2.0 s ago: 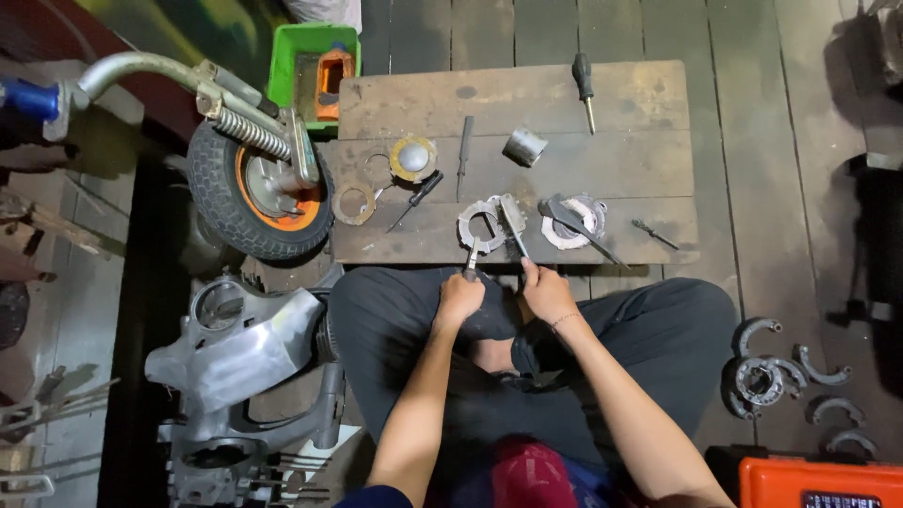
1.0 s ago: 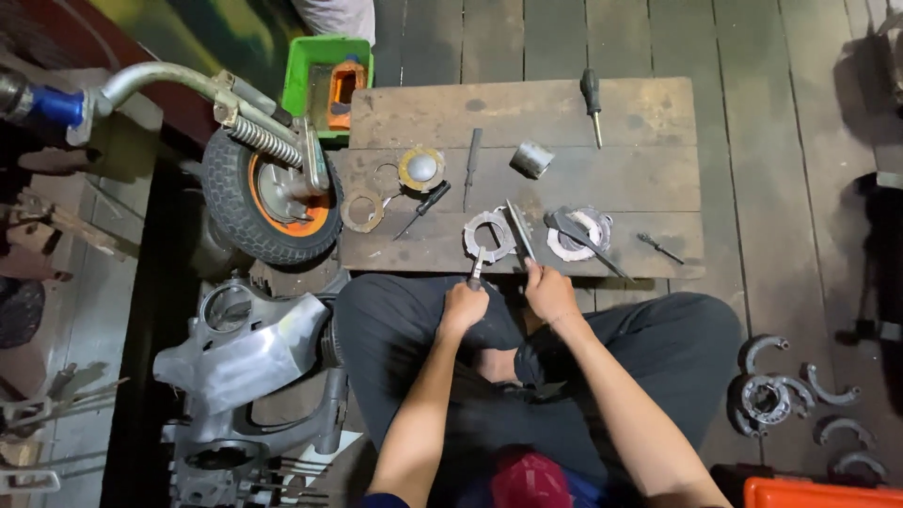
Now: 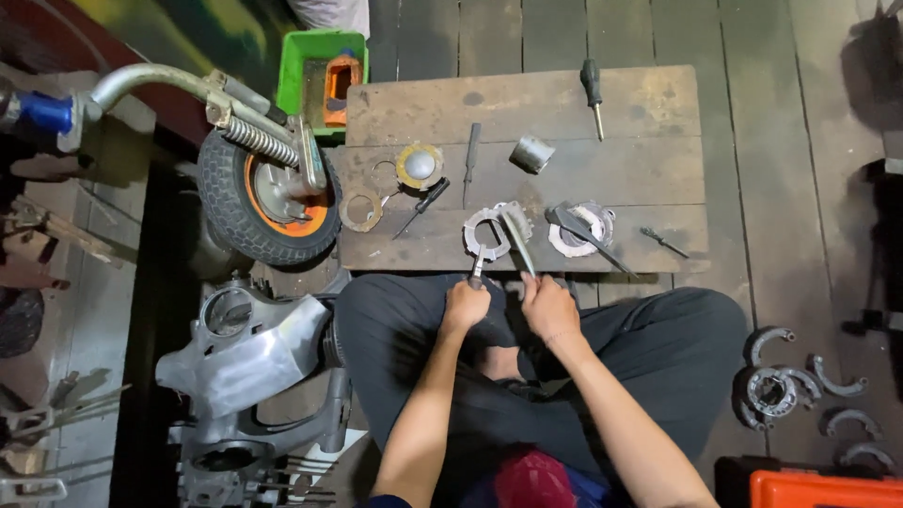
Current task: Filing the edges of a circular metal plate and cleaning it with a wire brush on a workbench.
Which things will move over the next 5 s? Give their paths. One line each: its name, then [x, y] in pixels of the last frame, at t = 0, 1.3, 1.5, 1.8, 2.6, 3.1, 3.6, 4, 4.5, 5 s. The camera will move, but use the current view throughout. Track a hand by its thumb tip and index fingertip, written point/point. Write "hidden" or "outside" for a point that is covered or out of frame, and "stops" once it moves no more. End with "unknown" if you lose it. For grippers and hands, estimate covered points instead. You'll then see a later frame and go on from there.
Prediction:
red-handled wire brush: [523, 254] [522, 244] [527, 265] [521, 238] [534, 256] [548, 232] [524, 243] [519, 265] stops
right hand: [526, 275]/[537, 293] [525, 264]/[537, 281] [528, 286]/[541, 303] [524, 257]/[534, 274] [538, 276]/[548, 295] [551, 256]/[547, 277] [524, 263]/[533, 281] [523, 290]/[535, 303] [522, 286]/[531, 303] [524, 293]/[534, 307]

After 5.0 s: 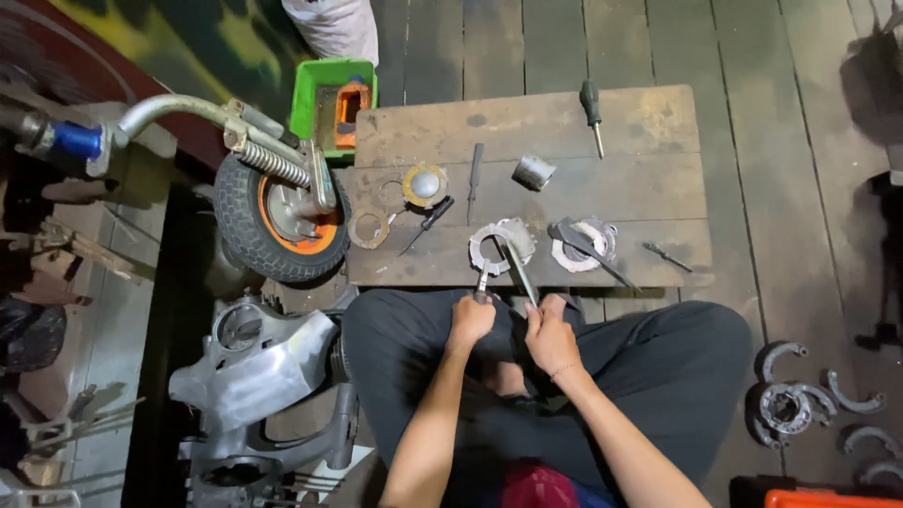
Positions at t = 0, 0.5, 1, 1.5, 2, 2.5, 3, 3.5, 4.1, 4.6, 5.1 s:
right hand: [527, 306]/[537, 321] [525, 311]/[533, 328] [525, 309]/[533, 324] [523, 301]/[534, 314] [521, 287]/[533, 303] [520, 287]/[531, 306] [520, 292]/[530, 305] [519, 285]/[530, 302] [525, 287]/[536, 308] [520, 289]/[530, 304] [518, 293]/[528, 308]

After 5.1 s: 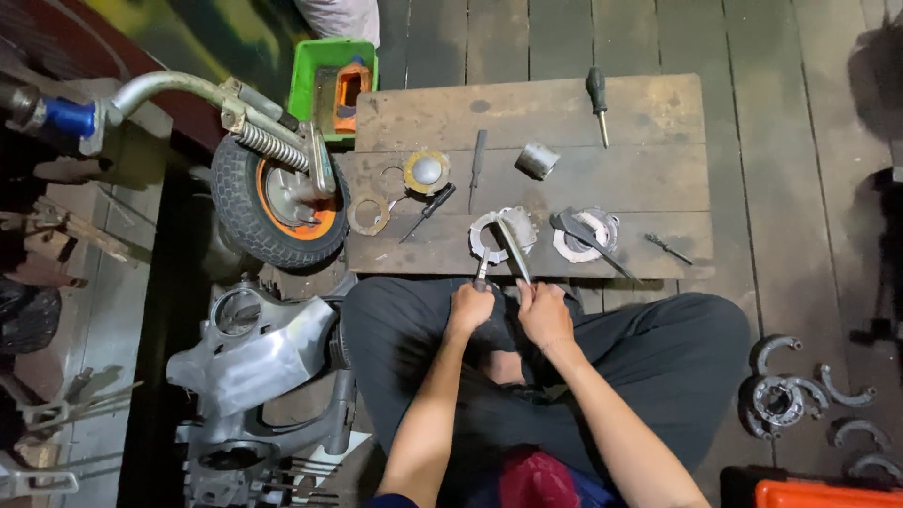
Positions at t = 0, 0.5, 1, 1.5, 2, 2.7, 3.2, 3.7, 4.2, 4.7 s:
red-handled wire brush: [519, 260] [523, 265] [525, 268] [520, 274] [520, 270] [520, 255] [523, 257] [523, 255] [523, 255] [588, 254]
right hand: [520, 281]/[529, 296] [526, 288]/[536, 303] [531, 293]/[544, 305] [520, 301]/[532, 313] [523, 300]/[531, 311] [524, 279]/[532, 289] [526, 279]/[533, 291] [526, 277]/[534, 293] [526, 279]/[534, 295] [568, 282]/[574, 306]

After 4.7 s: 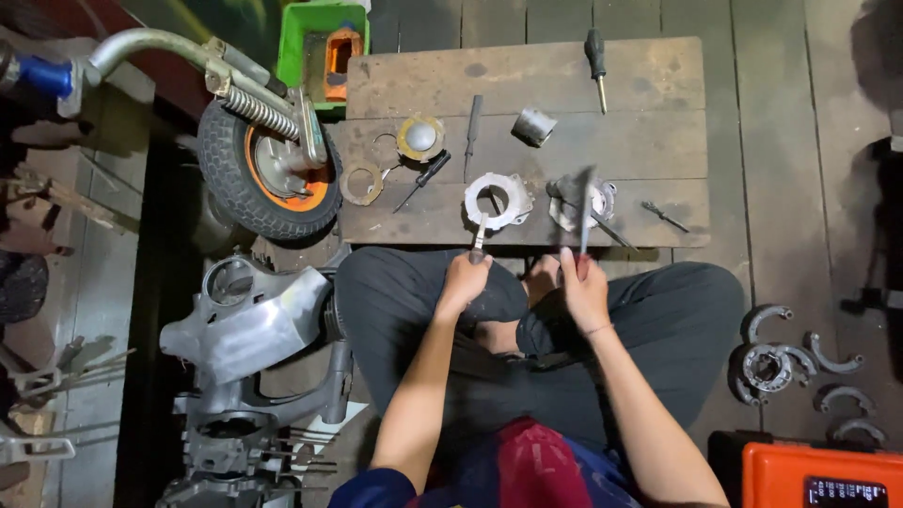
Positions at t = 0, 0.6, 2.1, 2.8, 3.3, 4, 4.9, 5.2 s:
silver ring-shaped metal plate: [495, 200] [528, 209] [498, 205] stops
red-handled wire brush: [584, 224] [607, 174] [532, 225] [524, 206] [527, 211] [523, 206] [528, 231] [523, 215]
metal pliers: [478, 244] [496, 259] [478, 249] stops
left hand: [489, 258]/[485, 266] [498, 293]/[498, 284] [479, 261]/[475, 270] stops
right hand: [564, 252]/[570, 277] [549, 228]/[566, 229] [536, 245]/[537, 268] [525, 225]/[533, 243] [530, 230]/[539, 249] [528, 222]/[536, 240] [531, 250]/[539, 265] [527, 234]/[537, 249]

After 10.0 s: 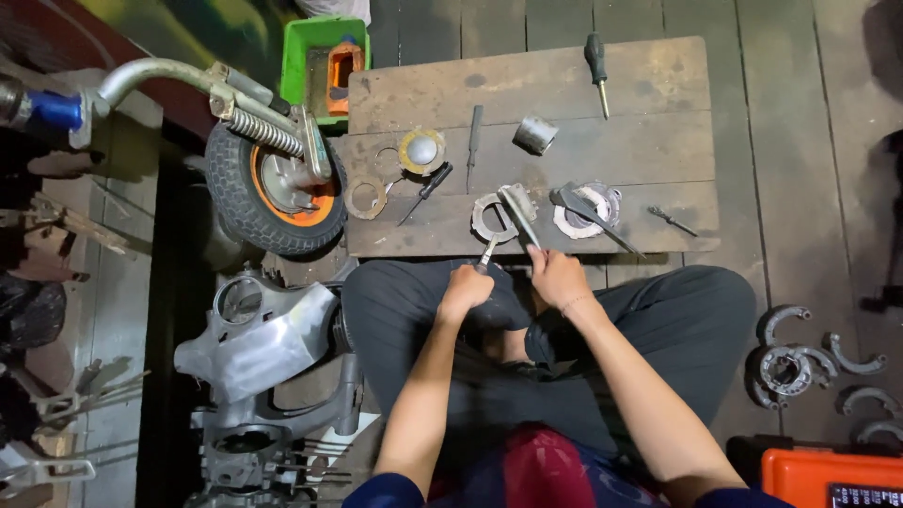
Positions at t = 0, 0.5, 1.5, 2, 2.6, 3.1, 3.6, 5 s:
silver ring-shaped metal plate: [498, 217] [500, 218] [532, 221] [537, 227] [521, 230] [500, 212] stops
red-handled wire brush: [526, 227] [533, 233] [610, 190] [600, 189] [575, 193] [548, 229] [527, 224] [530, 224]
metal pliers: [485, 257] [489, 258] [502, 276] [501, 278] [492, 268] [478, 242] stops
left hand: [478, 281]/[477, 283] [482, 286]/[478, 284] [512, 293]/[497, 287] [508, 294]/[496, 288] [497, 281]/[484, 281] [482, 254]/[475, 265] stops
right hand: [530, 247]/[543, 264] [537, 253]/[547, 271] [557, 239]/[571, 242] [577, 243]/[590, 247] [558, 242]/[575, 251] [551, 252]/[548, 271] [533, 245]/[539, 261] [534, 241]/[543, 258]

